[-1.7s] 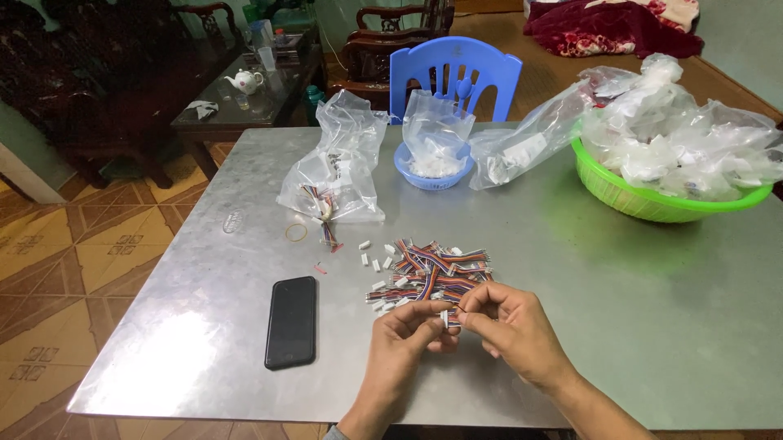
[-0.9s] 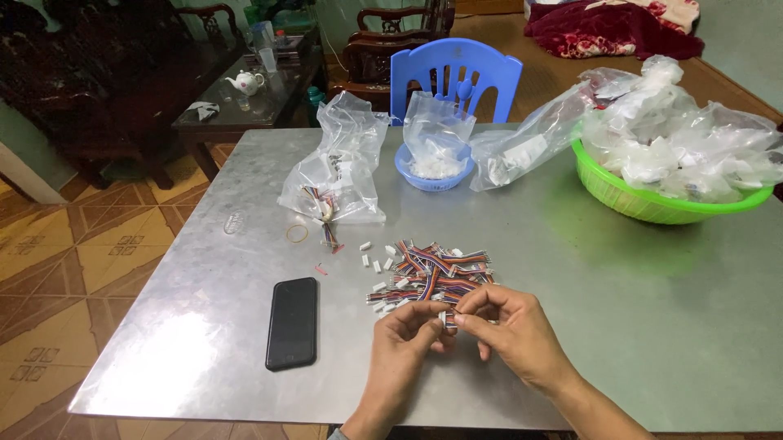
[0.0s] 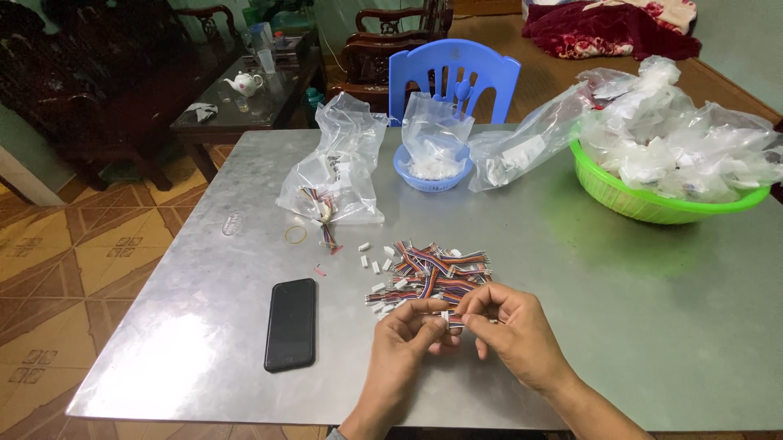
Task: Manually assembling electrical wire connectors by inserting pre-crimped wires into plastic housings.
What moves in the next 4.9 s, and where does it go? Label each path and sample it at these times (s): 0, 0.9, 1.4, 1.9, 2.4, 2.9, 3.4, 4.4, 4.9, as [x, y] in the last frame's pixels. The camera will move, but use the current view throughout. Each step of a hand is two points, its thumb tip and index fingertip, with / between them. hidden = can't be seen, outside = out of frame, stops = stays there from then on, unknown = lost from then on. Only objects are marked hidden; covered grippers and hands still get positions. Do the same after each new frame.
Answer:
multicolored ribbon cable with white connector: [456, 320] [457, 323] [452, 318] [546, 275] [561, 295] stops
multicolored ribbon cable: hidden hidden hidden [467, 310] [460, 307] [470, 298] [462, 308] [453, 302] [475, 301]
left hand: [445, 319]/[447, 307] [448, 323]/[456, 315] [441, 320]/[443, 312] [405, 327]/[414, 299] [411, 325]/[423, 301] [452, 327]/[447, 324] [458, 336]/[459, 341] [448, 322]/[453, 330] [432, 312]/[443, 313]
right hand: [464, 316]/[470, 328] [458, 321]/[463, 324] [453, 324]/[453, 333] [541, 274]/[554, 287] [479, 313]/[479, 312] [463, 315]/[471, 316] [450, 321]/[462, 336] [455, 308]/[473, 324] [465, 295]/[467, 301]

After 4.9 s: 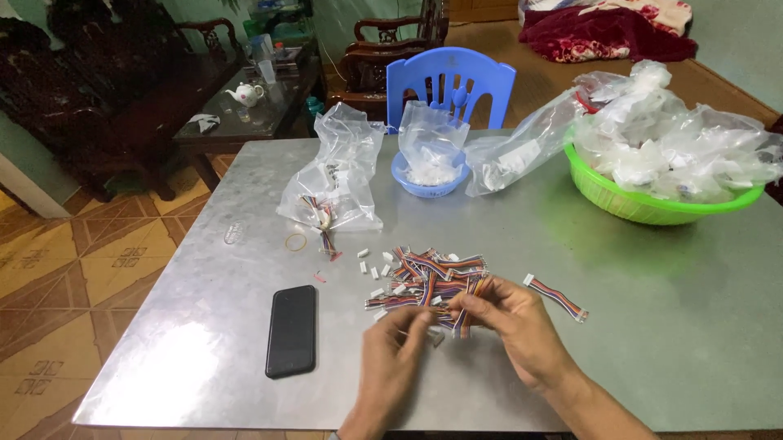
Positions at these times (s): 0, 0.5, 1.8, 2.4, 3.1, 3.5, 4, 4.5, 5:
small white plastic connector housing: [437, 339] hidden [433, 319] [432, 314] [434, 314] stops
left hand: [429, 316]/[440, 317] [440, 340]/[437, 339] [427, 315]/[435, 312] [434, 317]/[442, 301] [431, 318]/[436, 303] [434, 319]/[437, 302] [434, 319]/[438, 304] [436, 322]/[440, 307] [440, 319]/[440, 319]
right hand: [460, 299]/[463, 304] [460, 313]/[463, 309] [453, 321]/[462, 322] [452, 318]/[455, 322] [451, 324]/[447, 321] [452, 322]/[448, 321] [448, 326]/[448, 321] [447, 327]/[450, 329] [447, 330]/[453, 331]

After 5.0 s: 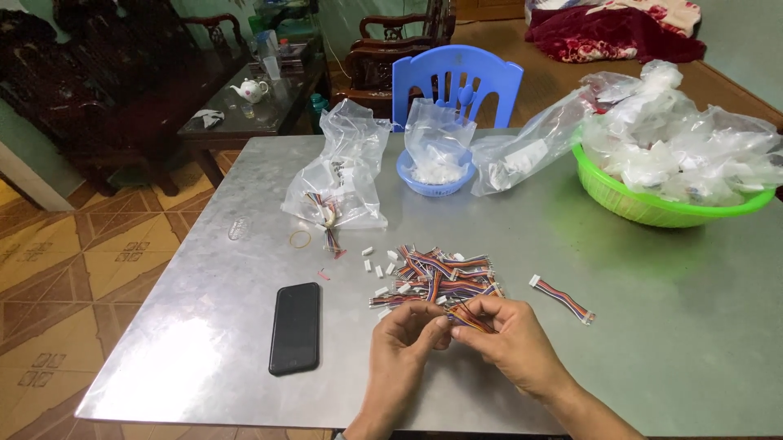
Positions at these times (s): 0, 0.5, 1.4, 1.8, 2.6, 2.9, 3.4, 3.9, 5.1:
right hand: [452, 330]/[459, 331] [459, 320]/[460, 320] [464, 324]/[470, 327] [459, 323]/[464, 326] [461, 322]/[465, 322] [466, 323]/[475, 327] [461, 323]/[467, 329] [456, 330]/[463, 333] [462, 322]/[473, 330]

